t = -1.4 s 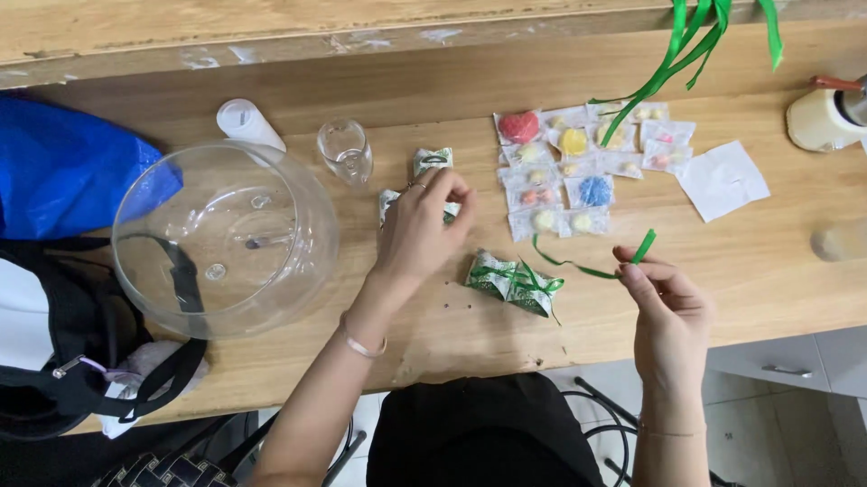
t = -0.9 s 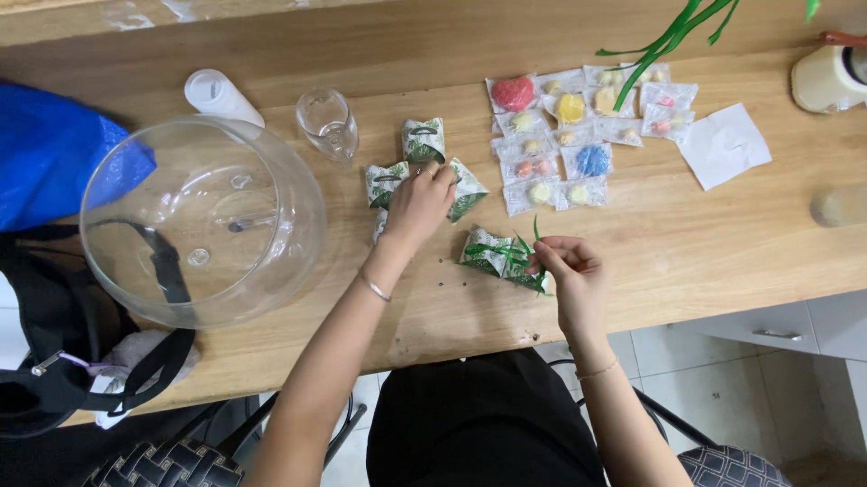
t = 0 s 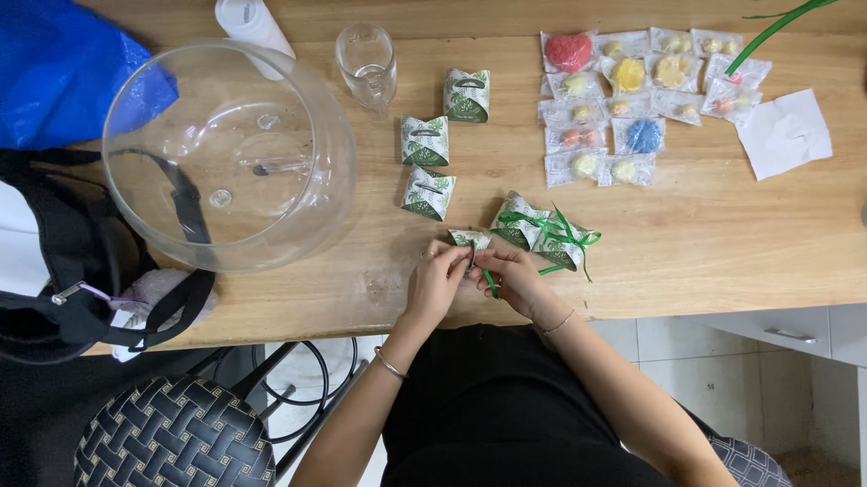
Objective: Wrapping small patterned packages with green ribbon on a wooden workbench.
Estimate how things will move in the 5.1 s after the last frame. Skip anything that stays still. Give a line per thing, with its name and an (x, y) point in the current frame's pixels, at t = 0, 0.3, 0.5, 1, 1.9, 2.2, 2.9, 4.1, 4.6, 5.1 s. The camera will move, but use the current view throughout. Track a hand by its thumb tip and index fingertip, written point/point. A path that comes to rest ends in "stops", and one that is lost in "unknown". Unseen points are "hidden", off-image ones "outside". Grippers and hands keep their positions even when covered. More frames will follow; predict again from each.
green ribbon strip: (499, 284) (497, 284) (498, 283) (497, 283) (492, 284) (494, 284) (482, 262) (519, 281) (529, 259) (521, 269)
small green and white patterned package: (469, 250) (468, 249) (470, 248) (470, 249) (472, 254) (473, 254) (491, 264) stops
left hand: (467, 262)/(469, 250) (464, 259)/(463, 252) (465, 258)/(467, 241) (469, 260)/(470, 243) (472, 263)/(473, 245) (472, 263)/(468, 256) (437, 245)/(441, 246) (510, 272)/(509, 255) (524, 264)/(526, 242) (527, 268)/(528, 230)
right hand: (482, 257)/(472, 260) (484, 259)/(473, 258) (480, 261)/(474, 257) (479, 261)/(476, 259) (485, 261)/(478, 259) (485, 267)/(476, 260) (515, 280)/(513, 273) (539, 274)/(527, 269) (541, 268)/(530, 267) (536, 277)/(528, 271)

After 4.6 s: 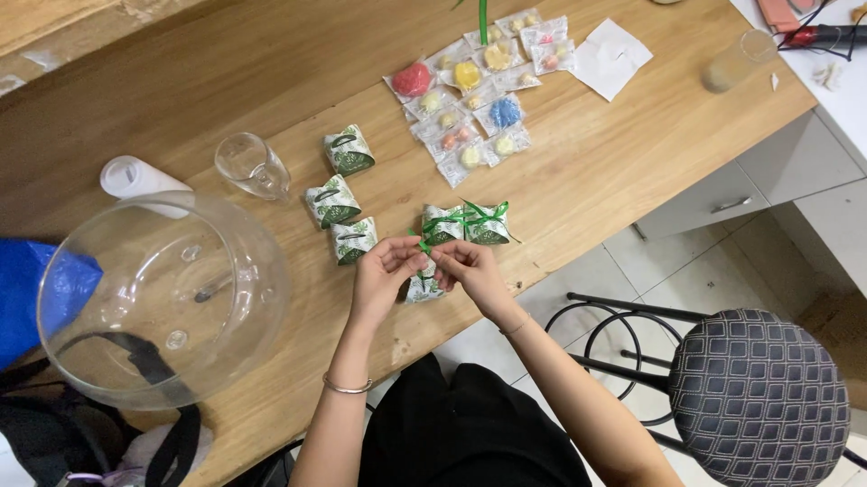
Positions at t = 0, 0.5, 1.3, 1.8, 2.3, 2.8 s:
green ribbon strip: (425, 252) (420, 261) (410, 269) (432, 246) (427, 254) (416, 270)
left hand: (421, 257)/(417, 241) (418, 256)/(409, 229) (416, 259)/(416, 255) (426, 251)/(428, 254) (422, 255)/(426, 255) (334, 276)/(330, 281)
right hand: (438, 254)/(432, 258) (436, 262)/(430, 262) (423, 261)/(417, 249) (450, 238)/(448, 233) (444, 247)/(442, 253) (491, 261)/(497, 266)

